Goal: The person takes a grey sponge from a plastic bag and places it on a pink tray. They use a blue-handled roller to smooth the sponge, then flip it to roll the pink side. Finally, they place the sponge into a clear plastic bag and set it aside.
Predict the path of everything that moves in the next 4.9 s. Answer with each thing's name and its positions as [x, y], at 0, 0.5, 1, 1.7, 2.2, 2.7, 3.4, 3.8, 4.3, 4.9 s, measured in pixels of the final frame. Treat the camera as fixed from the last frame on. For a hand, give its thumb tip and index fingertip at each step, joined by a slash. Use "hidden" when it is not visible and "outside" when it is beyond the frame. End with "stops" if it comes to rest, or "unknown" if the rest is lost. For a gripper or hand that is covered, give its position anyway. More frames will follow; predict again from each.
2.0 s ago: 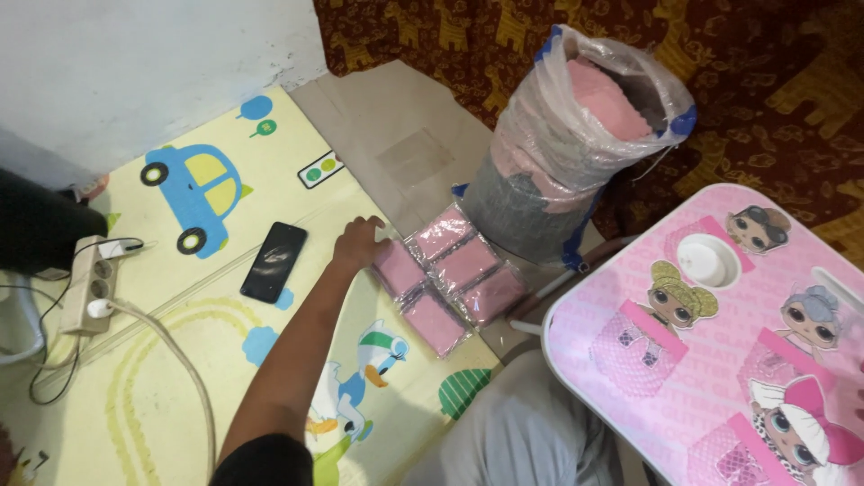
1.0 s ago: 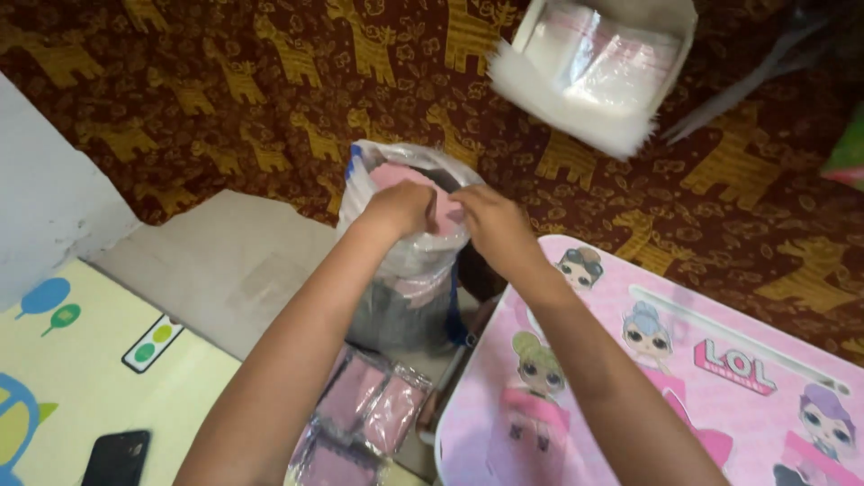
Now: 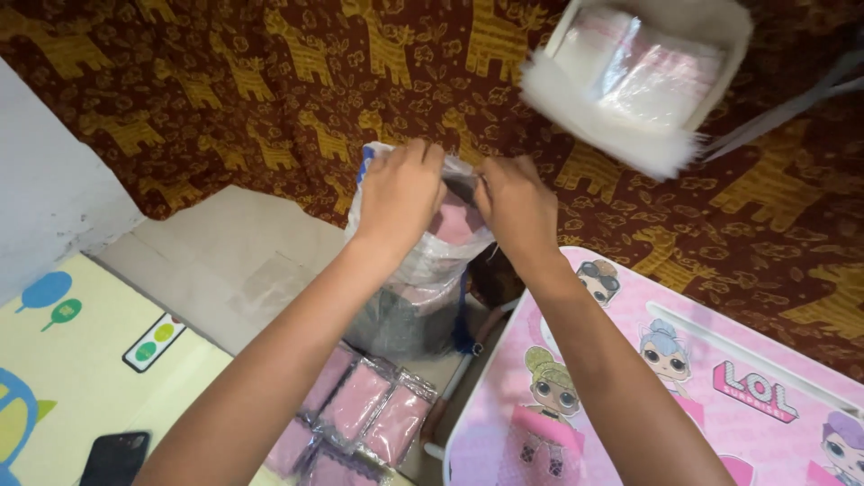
grey and pink scalloped sponge cloth: [459, 193] [635, 329] outside outside outside outside outside outside outside outside
left hand: [434, 178]/[433, 163] [587, 313]/[600, 301] [845, 462]/[860, 446] [681, 410]/[692, 405] [690, 428]/[696, 401] [697, 430]/[700, 398] [685, 428]/[690, 397] [677, 423]/[687, 395] [669, 411]/[678, 389] [678, 420]/[680, 394]
right hand: [479, 184]/[480, 175] [696, 329]/[709, 314] outside [762, 431]/[776, 414] outside outside outside outside outside outside

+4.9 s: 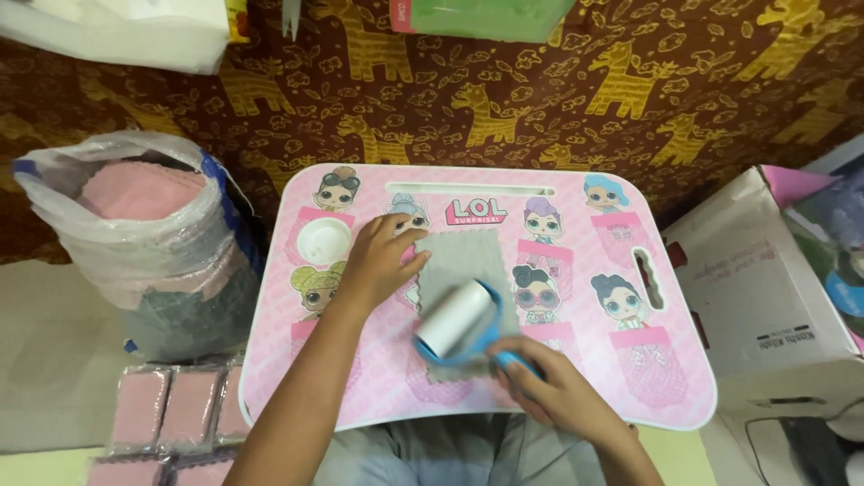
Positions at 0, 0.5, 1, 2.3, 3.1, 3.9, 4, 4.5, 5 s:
blue-handled lint roller: [479, 344] [511, 394] [456, 269] [484, 246] [509, 383] [539, 408] [532, 392] [438, 251] [526, 406]
left hand: [427, 253]/[425, 234] [429, 258]/[425, 234] [397, 221]/[404, 205] [425, 260]/[422, 248] [428, 261]/[421, 250] [427, 262]/[419, 250] [427, 261]/[419, 250] [387, 220]/[400, 214] [425, 258]/[422, 247]
right hand: [506, 362]/[487, 360] [535, 432]/[521, 414] [471, 287]/[456, 280] [494, 265]/[481, 249] [541, 407]/[525, 402] [561, 452]/[552, 433] [555, 430]/[542, 420] [454, 264]/[437, 258] [546, 452]/[531, 433]

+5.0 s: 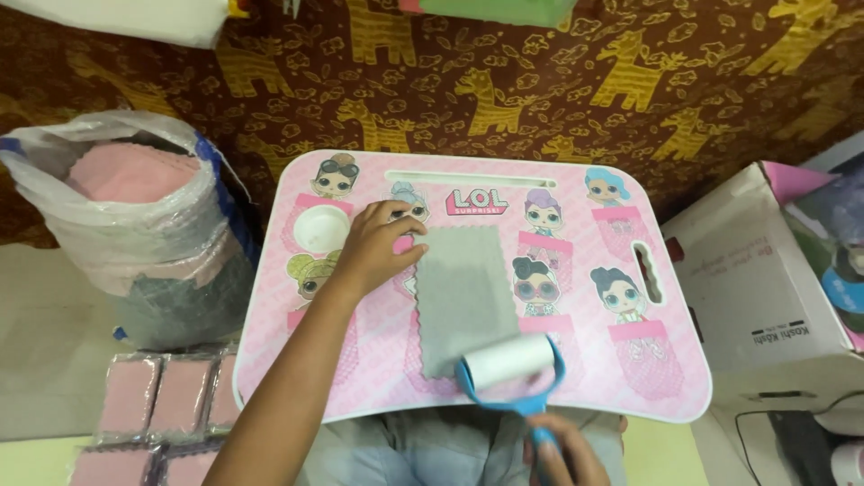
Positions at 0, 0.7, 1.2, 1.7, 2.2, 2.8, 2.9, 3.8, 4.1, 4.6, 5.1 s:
grey and pink scalloped sponge cloth: [466, 297] [461, 305] [461, 300] [468, 301] [461, 300] [451, 308] [451, 308] [458, 310] [458, 311] [467, 308] [468, 313]
blue-handled lint roller: [524, 398] [483, 235] [533, 393] [445, 329] [525, 395] [433, 247] [439, 262] [486, 270] [483, 255] [533, 418] [555, 164]
left hand: [424, 248]/[421, 238] [421, 247]/[422, 234] [428, 254]/[419, 240] [425, 251]/[417, 239] [425, 254]/[418, 241] [381, 198]/[399, 198] [387, 209]/[401, 204] [420, 253]/[418, 245] [416, 254]/[414, 245] [422, 251]/[417, 247] [420, 247]/[418, 245]
right hand: [544, 443]/[528, 425] [495, 254]/[479, 244] [568, 420]/[550, 413] [471, 345]/[451, 343] [552, 432]/[535, 420] [449, 263]/[431, 257] [458, 276]/[441, 270] [494, 295]/[483, 279] [495, 278]/[481, 266] [552, 459]/[538, 447] [565, 265]/[554, 211]

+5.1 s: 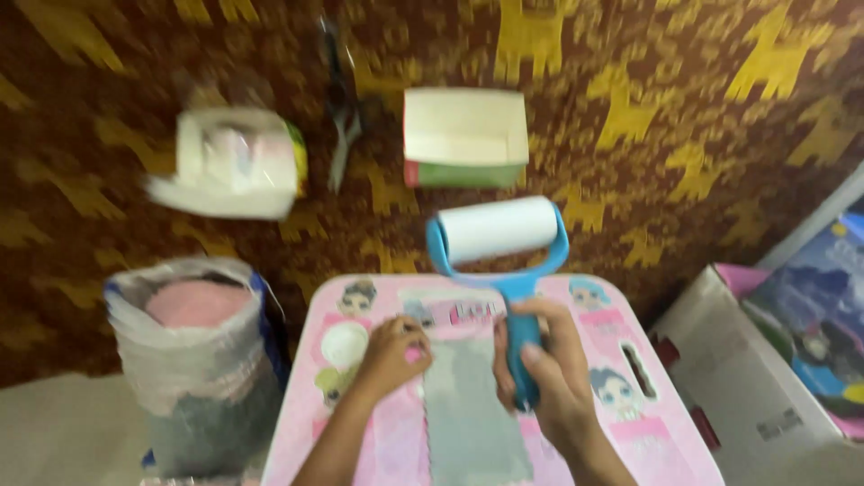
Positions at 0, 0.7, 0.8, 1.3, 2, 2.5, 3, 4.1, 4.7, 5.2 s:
grey and pink scalloped sponge cloth: [473, 412] [463, 380] [463, 382] [471, 409] [468, 404] [468, 383] [473, 407] [472, 413] [474, 401] [466, 397]
blue-handled lint roller: [510, 279] [463, 163] [466, 170] [470, 185] stops
left hand: [429, 355]/[426, 353] [430, 355]/[423, 354] [428, 353]/[423, 354] [430, 353]/[424, 344] [422, 347]/[425, 344] [425, 336]/[428, 328] [424, 442]/[434, 438] [420, 455]/[434, 457] [406, 404]/[423, 393] [410, 391]/[429, 371]
right hand: [523, 348]/[514, 311] [476, 152]/[470, 139] [486, 145]/[479, 152] [502, 311]/[499, 312] [494, 347]/[488, 342] [507, 338]/[503, 333] [521, 443]/[524, 439] [524, 450]/[520, 446] [480, 477]/[473, 470] [459, 471]/[448, 444]

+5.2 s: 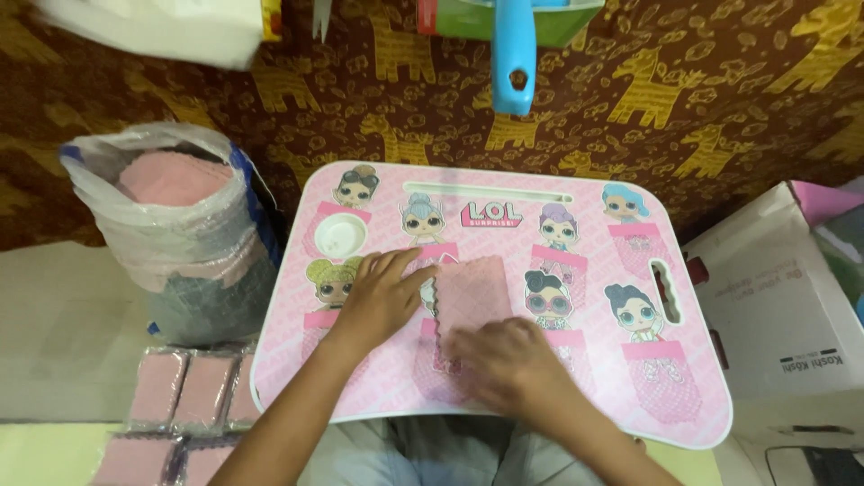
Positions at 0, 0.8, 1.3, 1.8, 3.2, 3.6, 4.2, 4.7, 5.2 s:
blue-handled lint roller: [514, 27] outside [537, 167] [506, 335] [539, 382] [477, 289] [528, 366] [494, 299] [524, 386]
left hand: [412, 288]/[434, 269] [447, 335]/[440, 269] [443, 338]/[440, 269] [444, 346]/[439, 273] [443, 351]/[441, 274] [410, 292]/[429, 260] [447, 345]/[447, 269] [443, 350]/[444, 268] [451, 349]/[444, 264]
right hand: [458, 375]/[448, 349] outside [564, 224]/[541, 187] [530, 360]/[512, 350] [569, 421]/[550, 404] [501, 311]/[480, 299] [551, 406]/[535, 387] [509, 326]/[495, 318] [539, 440]/[526, 407]

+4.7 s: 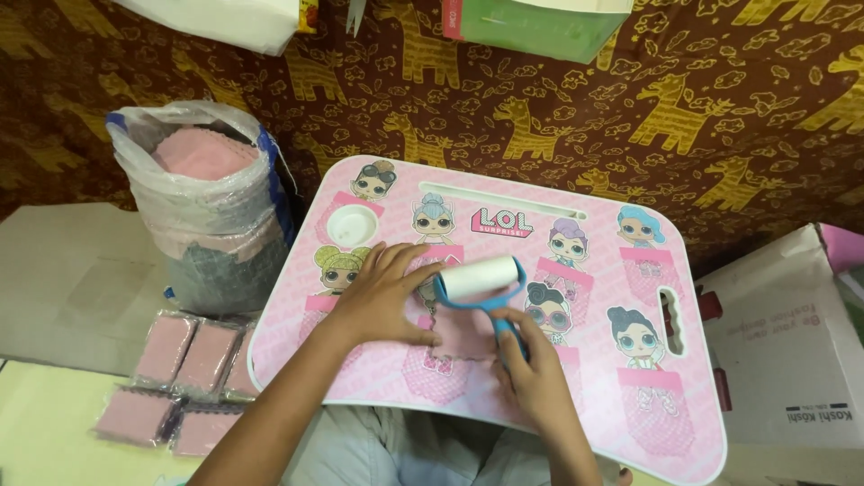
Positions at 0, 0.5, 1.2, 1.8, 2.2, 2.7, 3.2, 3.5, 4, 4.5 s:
grey and pink scalloped sponge cloth: [466, 317] [473, 307] [470, 307] [467, 317] [473, 309] [470, 314] [472, 312] [477, 318] [475, 323] [521, 300]
blue-handled lint roller: [490, 301] [511, 392] [518, 349] [477, 294] [518, 383] [505, 291] [524, 392] [561, 401] [606, 359] [606, 358]
left hand: [436, 346]/[447, 266] [442, 346]/[447, 262] [439, 345]/[447, 262] [437, 347]/[430, 235] [442, 346]/[453, 262] [438, 345]/[450, 267] [447, 325]/[455, 275] [485, 318]/[509, 303] [497, 304]/[502, 317] [501, 266]/[508, 265]
right hand: [503, 331]/[490, 321] [518, 447]/[510, 414] [531, 395]/[519, 371] [501, 309]/[480, 307] [537, 428]/[525, 403] [509, 318]/[500, 305] [543, 437]/[520, 418] [583, 454]/[568, 429] [612, 405]/[605, 379] [611, 402]/[604, 377]

